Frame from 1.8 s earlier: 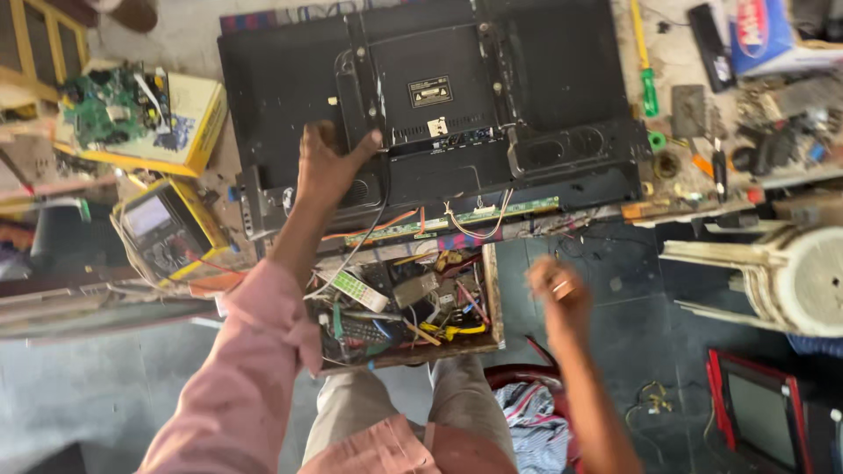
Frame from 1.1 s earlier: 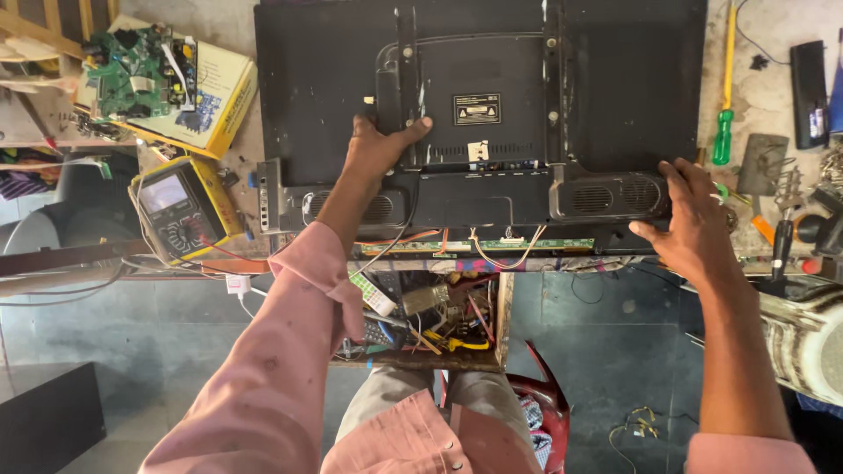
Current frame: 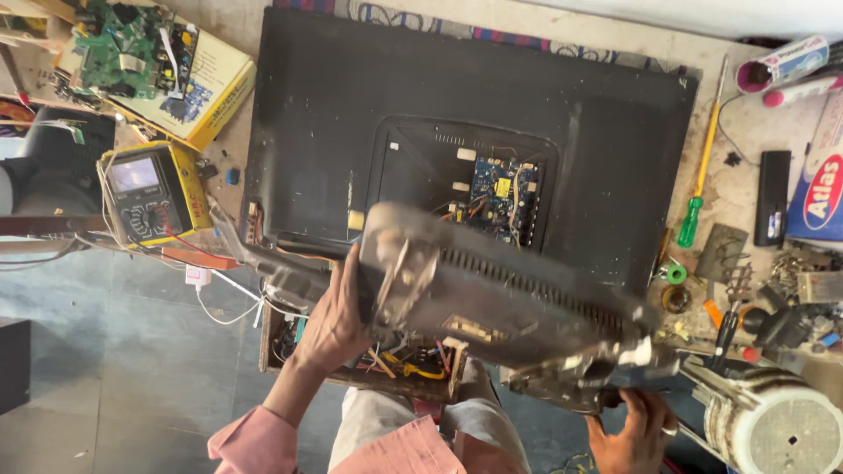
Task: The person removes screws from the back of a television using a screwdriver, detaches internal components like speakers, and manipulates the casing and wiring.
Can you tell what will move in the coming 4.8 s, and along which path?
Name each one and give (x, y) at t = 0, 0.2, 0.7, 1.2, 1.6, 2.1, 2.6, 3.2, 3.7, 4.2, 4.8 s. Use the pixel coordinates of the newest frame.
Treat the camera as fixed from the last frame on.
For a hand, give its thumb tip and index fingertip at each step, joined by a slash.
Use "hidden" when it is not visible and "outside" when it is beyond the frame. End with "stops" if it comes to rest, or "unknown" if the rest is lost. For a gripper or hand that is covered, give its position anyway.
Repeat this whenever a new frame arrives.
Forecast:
black TV back cover with speakers: (481, 309) (481, 353) (436, 355) (419, 340) (416, 337) (421, 334) (421, 327) (426, 326) (423, 322) stops
black TV power cord: hidden hidden (402, 262) (459, 268) (493, 240) (484, 249) (476, 246) (469, 245) (464, 244) (460, 242) (450, 243)
left hand: (368, 318)/(347, 244) (364, 351)/(348, 280) (364, 346)/(369, 295) (371, 337)/(377, 298) (373, 335)/(381, 303) (386, 325)/(388, 290) (381, 320)/(381, 284) stops
right hand: (588, 405)/(623, 389) (617, 404)/(628, 375) (418, 263)/(367, 253) (411, 171)/(405, 169) (433, 118)/(416, 106) (422, 167)/(415, 168) (428, 168)/(417, 171) (423, 164)/(413, 173) (425, 162)/(415, 176) stops

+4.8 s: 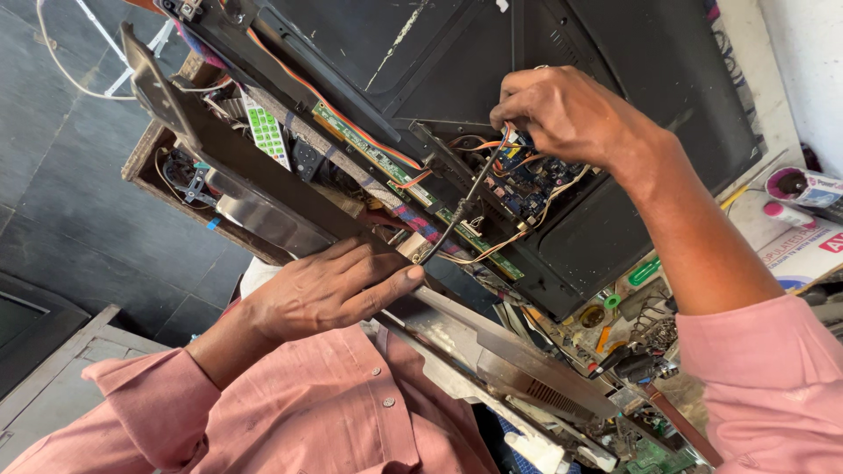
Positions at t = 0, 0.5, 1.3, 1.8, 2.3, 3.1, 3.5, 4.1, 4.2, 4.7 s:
black TV back cover with speakers: (428, 319) (429, 317) (438, 318) (505, 290) (521, 212) (549, 204) (547, 191) (527, 159) (530, 153) (556, 166)
black TV power cord: (461, 211) (465, 214) (468, 216) hidden hidden (489, 217) (464, 212) (482, 218) stops
left hand: (373, 295)/(421, 265) (373, 292)/(422, 263) (367, 288)/(418, 257) (400, 274)/(413, 172) (457, 252)/(446, 88) (468, 238)/(547, 112) (415, 233)/(428, 221) (498, 222)/(519, 158) (539, 149)/outside outside/(485, 5)
right hand: (535, 116)/(498, 120) (526, 133)/(499, 126) (532, 139)/(501, 128) (610, 217)/(612, 187) (557, 314)/(560, 282) (508, 316)/(554, 272) (519, 313)/(565, 264) (526, 311)/(573, 258) (523, 311)/(573, 260) (542, 335)/(580, 273)

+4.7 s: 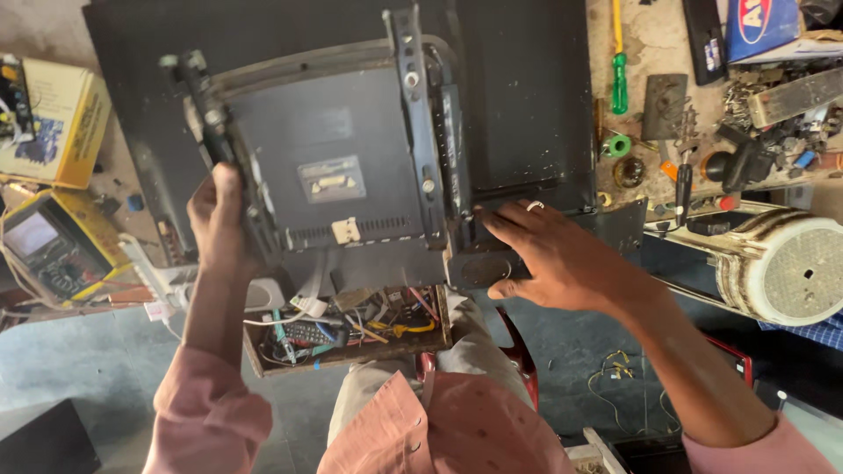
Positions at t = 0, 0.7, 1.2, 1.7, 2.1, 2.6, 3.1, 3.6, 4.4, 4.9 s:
black TV back cover with speakers: (339, 198) (316, 194) (318, 209) (332, 209) (331, 208) (335, 201) (337, 204) (342, 205) (353, 186) (335, 178)
left hand: (223, 169)/(247, 178) (191, 200)/(220, 180) (195, 212)/(227, 184) (212, 208)/(241, 181) (210, 207)/(234, 174) (220, 205)/(239, 174) (223, 210)/(242, 184) (226, 212)/(246, 192) (246, 171)/(265, 161) (229, 155)/(246, 158)
right hand: (493, 292)/(482, 217) (418, 119)/(433, 112) (431, 91)/(416, 66) (435, 161)/(435, 145) (439, 113)/(438, 78) (435, 149)/(442, 143) (429, 153)/(428, 152) (439, 157)/(435, 144) (450, 162)/(446, 144) (451, 165)/(451, 114)

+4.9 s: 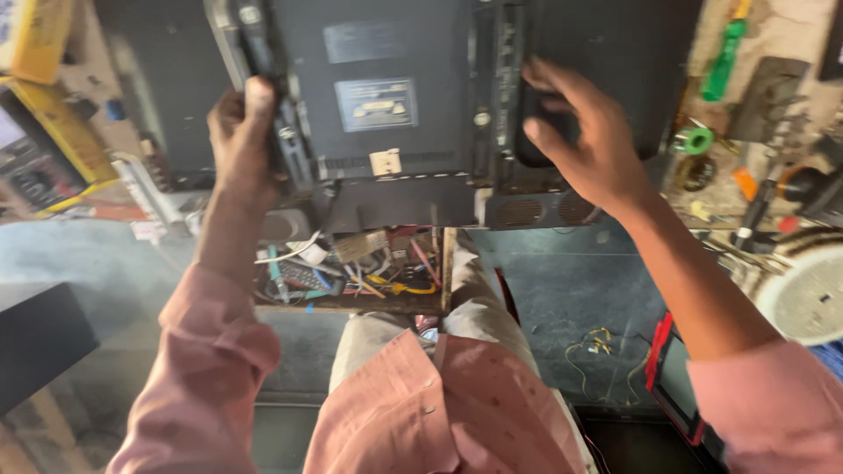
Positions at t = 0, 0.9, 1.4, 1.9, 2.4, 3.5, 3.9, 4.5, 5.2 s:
black TV back cover with speakers: (378, 125) (430, 91) (427, 86) (428, 66) (433, 39) (443, 23) (441, 31) (433, 28) (422, 26)
black TV power cord: (325, 211) (325, 211) (345, 162) (354, 146) (359, 127) (375, 95) (373, 74) (379, 77) (369, 69)
left hand: (261, 82)/(277, 87) (352, 50)/(300, 14) (342, 187)/(323, 163) (343, 172)/(313, 155) (288, 100)/(280, 112) (343, 109)/(336, 108) (347, 81)/(349, 91) (346, 87)/(350, 94) (336, 74)/(328, 75)
right hand: (526, 130)/(533, 66) (539, 222)/(544, 166) (533, 212)/(546, 156) (520, 207)/(538, 148) (524, 188)/(545, 128) (529, 182)/(551, 118) (532, 184)/(545, 120) (529, 182)/(539, 116) (520, 177)/(523, 112)

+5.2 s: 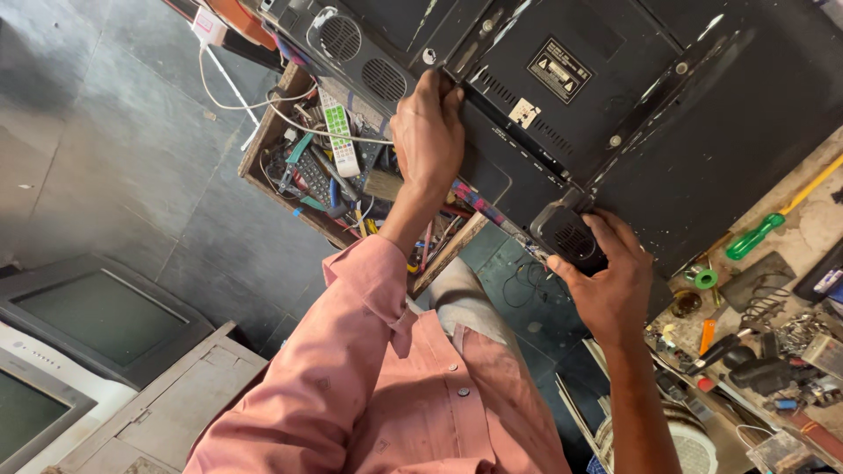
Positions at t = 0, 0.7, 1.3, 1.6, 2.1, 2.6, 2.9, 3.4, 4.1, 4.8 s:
black TV back cover with speakers: (540, 95) (539, 95) (542, 87) (547, 90) (512, 105) (470, 70) (490, 54) (489, 30) (493, 53) (501, 42)
black TV power cord: (454, 84) (458, 84) (450, 69) (408, 113) (375, 92) (375, 92) (375, 92) (375, 92) (414, 91) (416, 94)
left hand: (454, 87)/(444, 82) (456, 87)/(449, 86) (454, 106)/(452, 89) (455, 152)/(442, 68) (332, 132)/(314, 92) (252, 61)/outside (272, 63)/outside (276, 63)/outside (284, 83)/(308, 10) (277, 62)/outside
right hand: (550, 260)/(582, 215) (546, 258)/(578, 213) (547, 254)/(581, 212) (539, 255)/(575, 213) (508, 204)/(558, 177) (489, 230)/(525, 193) (523, 222)/(556, 179) (541, 208)/(571, 159) (383, 88)/(408, 95) (401, 78)/(419, 72)

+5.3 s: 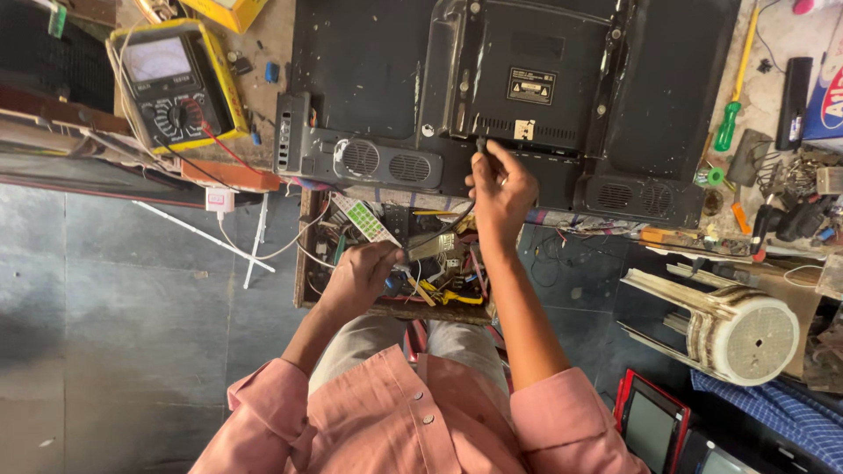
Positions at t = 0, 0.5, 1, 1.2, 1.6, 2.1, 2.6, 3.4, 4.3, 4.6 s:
black TV back cover with speakers: (527, 111) (522, 112) (511, 115) (511, 113) (507, 114) (504, 115) (499, 119) (515, 120) (514, 126) (522, 132)
black TV power cord: (461, 217) (468, 201) (487, 199) (491, 194) (488, 195) (489, 195) (451, 252) (478, 212) (465, 205) hidden
left hand: (393, 255)/(395, 256) (377, 176)/(374, 181) (388, 167)/(374, 168) (395, 169)/(384, 179) (391, 170)/(384, 180) (389, 173)/(385, 183) (449, 218)/(449, 224) (407, 201)/(410, 161) (400, 204)/(406, 163) (396, 197)/(401, 152)
right hand: (477, 157)/(486, 142) (473, 147)/(481, 140) (477, 142)/(481, 140) (476, 141)/(478, 141) (474, 137)/(479, 144) (472, 143)/(471, 139) (475, 155)/(479, 136) (473, 164)/(473, 144) (466, 171)/(473, 151) (470, 164)/(471, 153)

